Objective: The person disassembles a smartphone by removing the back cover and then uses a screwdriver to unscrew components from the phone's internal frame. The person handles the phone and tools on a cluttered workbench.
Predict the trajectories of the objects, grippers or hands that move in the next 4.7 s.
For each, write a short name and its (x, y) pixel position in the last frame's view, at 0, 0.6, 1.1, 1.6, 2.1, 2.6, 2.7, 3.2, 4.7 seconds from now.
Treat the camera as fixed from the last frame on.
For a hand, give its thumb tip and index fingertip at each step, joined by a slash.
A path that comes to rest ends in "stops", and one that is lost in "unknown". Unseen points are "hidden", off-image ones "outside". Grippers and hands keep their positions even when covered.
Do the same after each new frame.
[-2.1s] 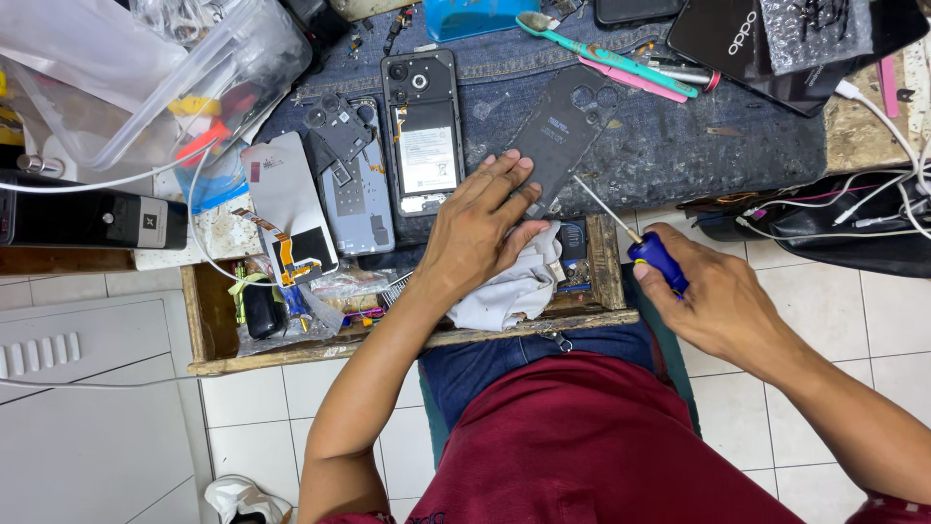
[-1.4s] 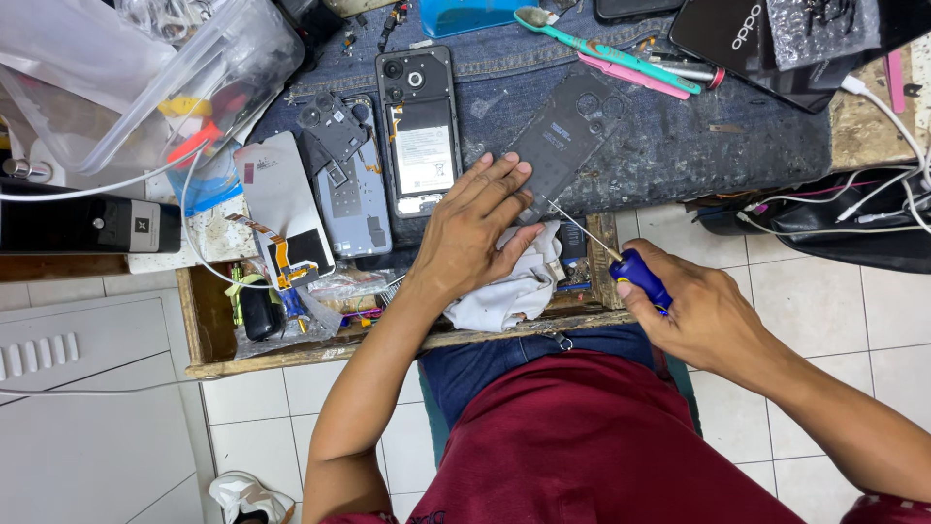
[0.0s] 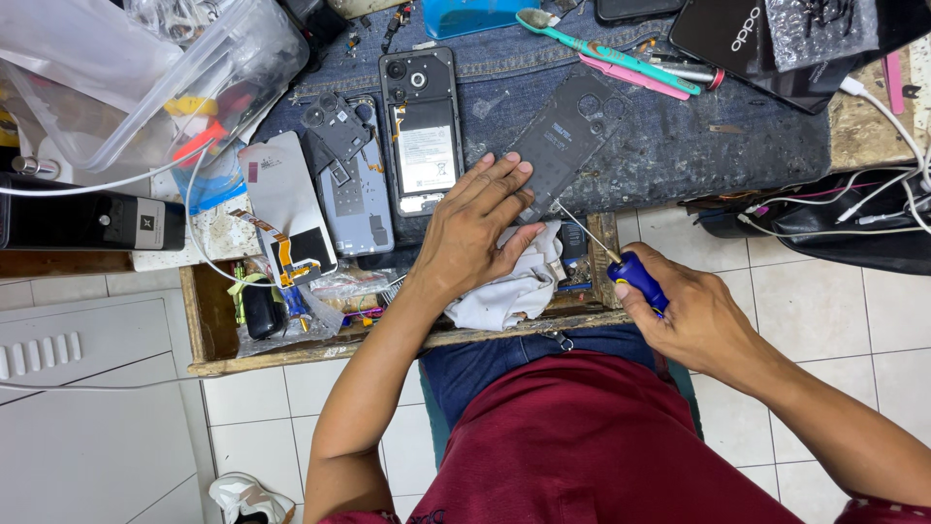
dark grey phone back cover: (560, 138) (559, 139) (559, 140) (560, 142) (559, 144) (562, 145) (562, 145) (565, 151) (569, 176)
blue electric screwdriver: (639, 281) (638, 284) (640, 283) (634, 284) (639, 281) (634, 284) (636, 283) (631, 287) (660, 288)
left hand: (538, 231)/(529, 199) (537, 230)/(529, 199) (534, 224)/(528, 198) (536, 225)/(528, 200) (535, 225)/(527, 201) (535, 224)/(527, 203) (534, 225)/(527, 203) (530, 224)/(526, 201) (553, 221)/(548, 192)
right hand: (617, 288)/(626, 256) (619, 291)/(625, 259) (624, 294)/(627, 256) (618, 296)/(623, 259) (621, 292)/(626, 255) (617, 295)/(620, 257) (616, 293)/(624, 258) (616, 299)/(617, 259) (641, 295)/(645, 259)

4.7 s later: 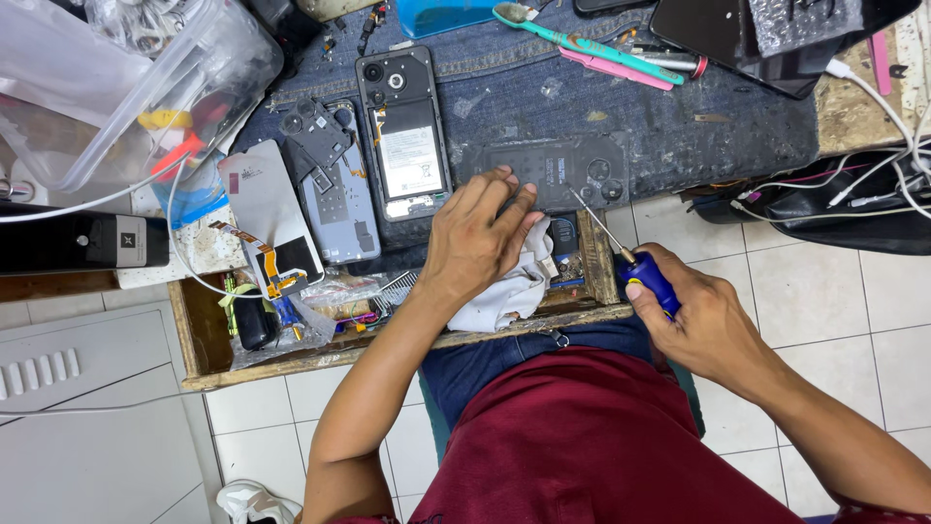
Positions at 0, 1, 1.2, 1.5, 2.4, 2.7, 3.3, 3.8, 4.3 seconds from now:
blue electric screwdriver: (650, 281) (625, 285) (628, 287) (641, 279) (641, 276) (634, 277) (635, 286) (623, 311) (625, 353)
left hand: (539, 218)/(533, 188) (544, 216)/(533, 180) (543, 216)/(534, 179) (542, 217)/(535, 180) (544, 216)/(535, 181) (545, 216)/(533, 180) (542, 218)/(528, 175) (555, 257)/(549, 228) (520, 314)/(515, 306)
right hand: (631, 289)/(635, 252) (610, 294)/(614, 256) (613, 295)/(618, 258) (619, 288)/(628, 252) (625, 284)/(620, 258) (619, 282)/(617, 259) (624, 292)/(617, 263) (616, 323)/(598, 289) (615, 371)/(592, 318)

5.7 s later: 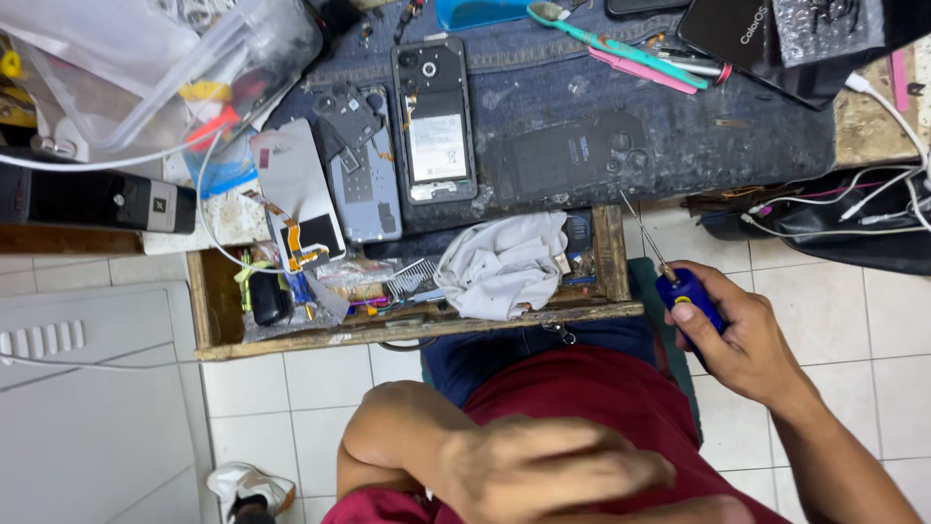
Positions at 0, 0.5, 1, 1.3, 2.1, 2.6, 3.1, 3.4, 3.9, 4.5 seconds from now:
blue electric screwdriver: (687, 298) (656, 281) (637, 282) (657, 288) (647, 287) (645, 281) (648, 279) (679, 267) (684, 259) (676, 276)
left hand: (637, 479)/(683, 486) (551, 211)/(554, 186) (550, 207)/(552, 186) (554, 207)/(553, 189) (555, 206)/(552, 189) (552, 206)/(551, 191) (554, 206)/(553, 189) (556, 208)/(552, 191) (553, 204)/(550, 188) (567, 212)/(562, 188)
right hand: (676, 309)/(667, 274) (640, 286)/(645, 253) (618, 288)/(627, 256) (638, 290)/(646, 256) (628, 290)/(637, 264) (629, 284)/(635, 255) (628, 280)/(638, 255) (659, 273)/(669, 239) (662, 271)/(668, 237) (668, 266)/(637, 258)

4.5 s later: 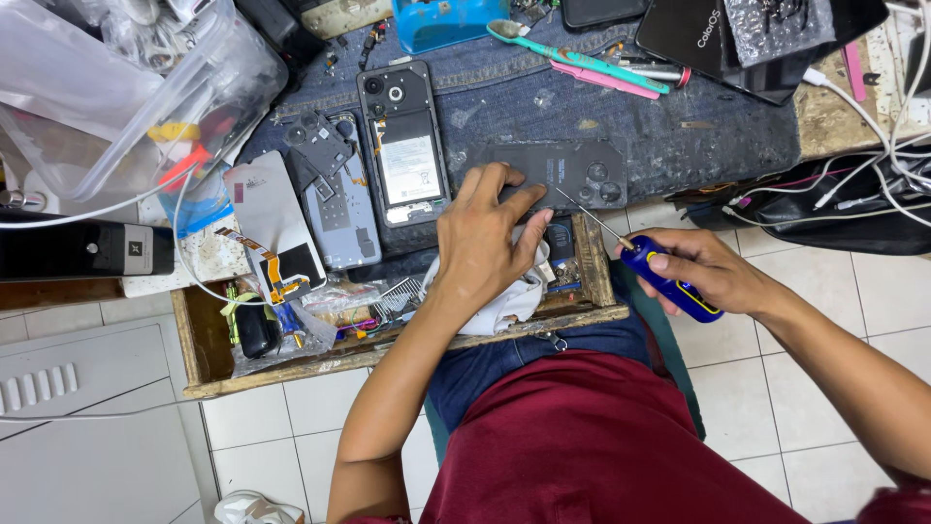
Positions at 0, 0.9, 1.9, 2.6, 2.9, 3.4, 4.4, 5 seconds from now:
blue electric screwdriver: (659, 269) (640, 276) (641, 276) (652, 279) (666, 281) (669, 281) (565, 279) (673, 258)
left hand: (543, 215)/(537, 192) (563, 206)/(561, 198) (556, 202)/(553, 199) (572, 212)/(568, 177) (571, 211)/(565, 175) (557, 210)/(555, 169) (606, 308)/(572, 224) (614, 271)/(600, 208)
right hand: (650, 261)/(620, 254) (639, 266)/(603, 256) (644, 266)/(605, 254) (650, 268)/(617, 254) (655, 274)/(634, 259) (663, 282)/(648, 249) (651, 267)/(660, 261) (666, 255)/(644, 239)

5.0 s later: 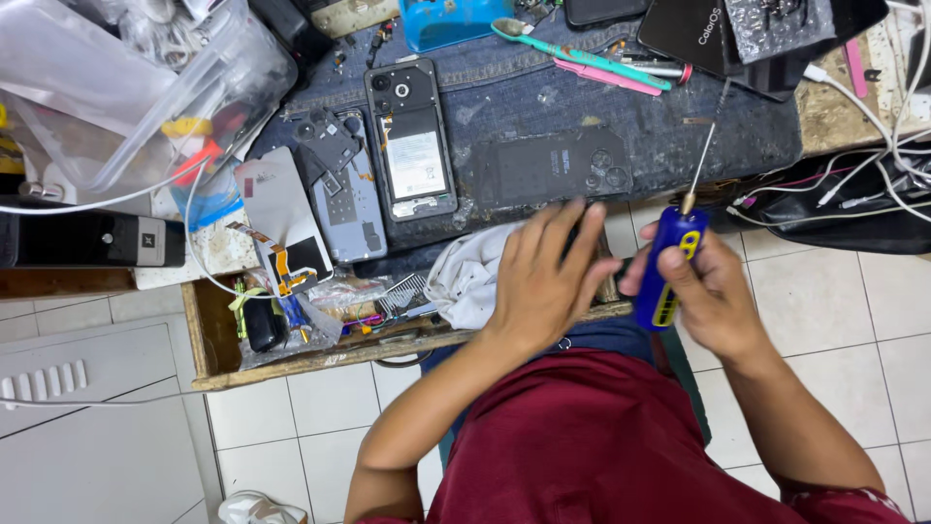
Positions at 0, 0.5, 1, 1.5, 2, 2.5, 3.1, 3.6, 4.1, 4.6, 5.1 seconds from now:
dark grey phone back cover: (559, 164) (507, 147) (510, 139) (541, 144) (553, 134) (556, 141) (559, 157) (563, 158) (565, 155) stops
blue electric screwdriver: (673, 255) (679, 254) (658, 251) (657, 243) (625, 242) (638, 233) (648, 243) (652, 253) (681, 270) (669, 260) (664, 258)
left hand: (614, 266)/(601, 203) (523, 230)/(545, 207) (524, 226)/(535, 200) (519, 229)/(523, 205) (513, 216)/(509, 180) (514, 211)/(511, 184) (526, 205)/(525, 175) (533, 199)/(533, 170) (533, 200)/(534, 168) (536, 199)/(535, 165) (541, 194)/(533, 162)
right hand: (666, 251)/(645, 235) (668, 248)/(663, 238) (638, 262)/(649, 226) (639, 255)/(649, 223) (605, 254)/(620, 221) (620, 241)/(636, 219) (628, 253)/(639, 228) (633, 260)/(646, 233) (660, 274)/(675, 248) (651, 262)/(666, 240) (647, 262)/(661, 238)

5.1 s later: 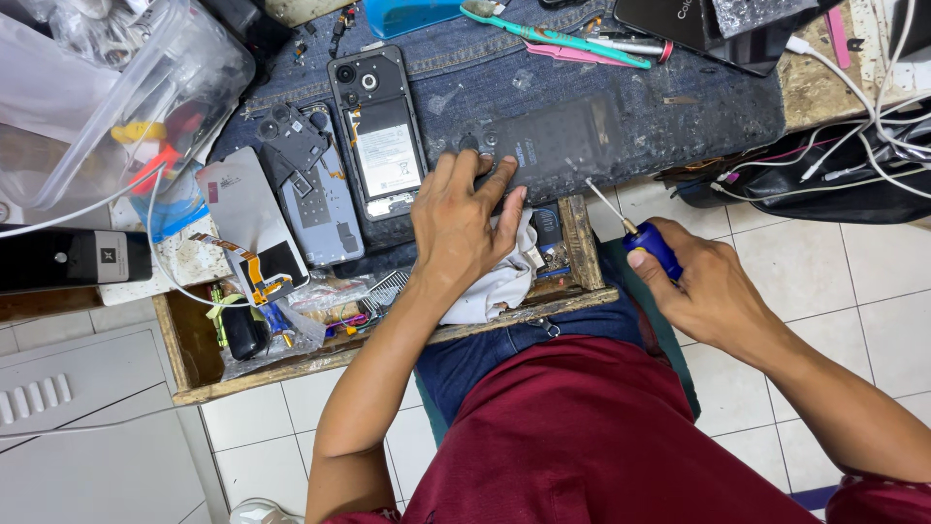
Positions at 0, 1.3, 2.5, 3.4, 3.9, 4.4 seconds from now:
blue electric screwdriver: (652, 249) (651, 247) (621, 266) (593, 273) stops
left hand: (523, 193)/(512, 161) (523, 202)/(514, 169) (522, 218)/(510, 163) (519, 223)/(498, 152) stops
right hand: (634, 255)/(648, 229) (636, 250)/(646, 226) (603, 268)/(607, 245) (575, 279)/(584, 248) stops

